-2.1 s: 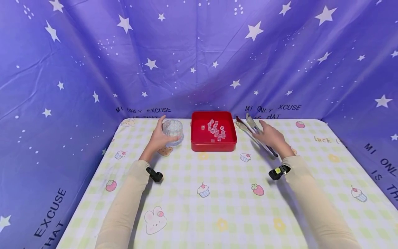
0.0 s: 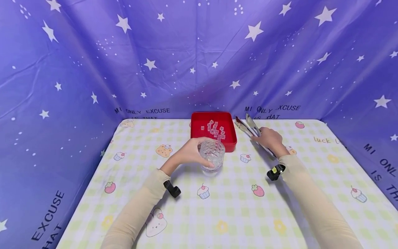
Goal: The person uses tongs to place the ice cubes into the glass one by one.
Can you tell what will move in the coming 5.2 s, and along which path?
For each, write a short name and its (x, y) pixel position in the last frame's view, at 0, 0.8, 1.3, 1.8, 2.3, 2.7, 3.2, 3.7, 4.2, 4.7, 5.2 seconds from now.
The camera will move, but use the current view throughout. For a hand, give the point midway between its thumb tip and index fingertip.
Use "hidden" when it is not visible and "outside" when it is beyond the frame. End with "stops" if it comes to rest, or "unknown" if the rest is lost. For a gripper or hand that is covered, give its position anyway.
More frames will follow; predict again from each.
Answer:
metal tongs: (255, 134) (255, 134) (254, 133) (255, 133) (259, 130) (262, 120) (252, 114) (247, 112) (245, 110) (242, 113) (239, 122)
right hand: (261, 137) (261, 138) (262, 139) (261, 139) (267, 134) (268, 123) (258, 113) (254, 112) (252, 109) (248, 113) (243, 120)

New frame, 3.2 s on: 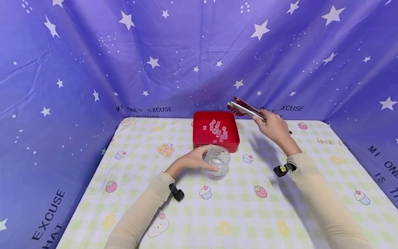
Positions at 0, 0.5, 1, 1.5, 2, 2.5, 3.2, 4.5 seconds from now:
metal tongs: (256, 114) (252, 112) (251, 110) (248, 113) (244, 122) (241, 123) (241, 122) (240, 131)
right hand: (262, 114) (258, 113) (257, 109) (253, 113) (247, 120) (244, 120) (243, 121) (241, 131)

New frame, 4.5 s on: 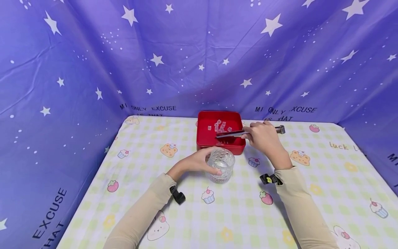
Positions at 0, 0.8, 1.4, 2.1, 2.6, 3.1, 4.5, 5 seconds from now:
metal tongs: (247, 133) (242, 134) (244, 133) (244, 129) (249, 122) (253, 123) (248, 128) (249, 126)
right hand: (248, 133) (244, 135) (246, 133) (247, 127) (254, 120) (257, 121) (250, 129) (254, 125)

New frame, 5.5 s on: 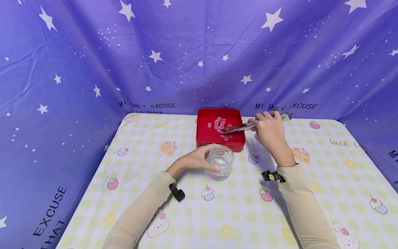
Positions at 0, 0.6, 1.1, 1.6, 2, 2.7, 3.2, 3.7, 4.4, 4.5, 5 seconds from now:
metal tongs: (252, 125) (251, 126) (251, 127) (251, 127) (250, 126) (256, 114) (258, 115) (257, 122) (254, 129) (253, 129) (250, 133)
small clear ice cube: hidden hidden hidden (224, 133) (222, 130) (221, 115) (220, 120) (219, 131) (218, 142) (218, 142) (216, 147)
right hand: (258, 123) (258, 124) (258, 127) (257, 126) (257, 125) (264, 110) (265, 113) (263, 120) (260, 128) (260, 128) (256, 132)

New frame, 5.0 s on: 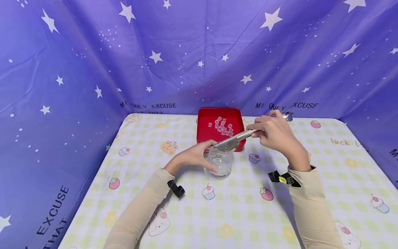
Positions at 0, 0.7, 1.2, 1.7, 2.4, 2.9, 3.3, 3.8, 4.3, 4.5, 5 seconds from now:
metal tongs: (250, 132) (252, 132) (250, 133) (249, 133) (249, 131) (253, 121) (254, 121) (251, 124) (248, 125) stops
right hand: (256, 132) (258, 133) (256, 134) (255, 134) (256, 130) (260, 117) (260, 118) (259, 122) (256, 124) stops

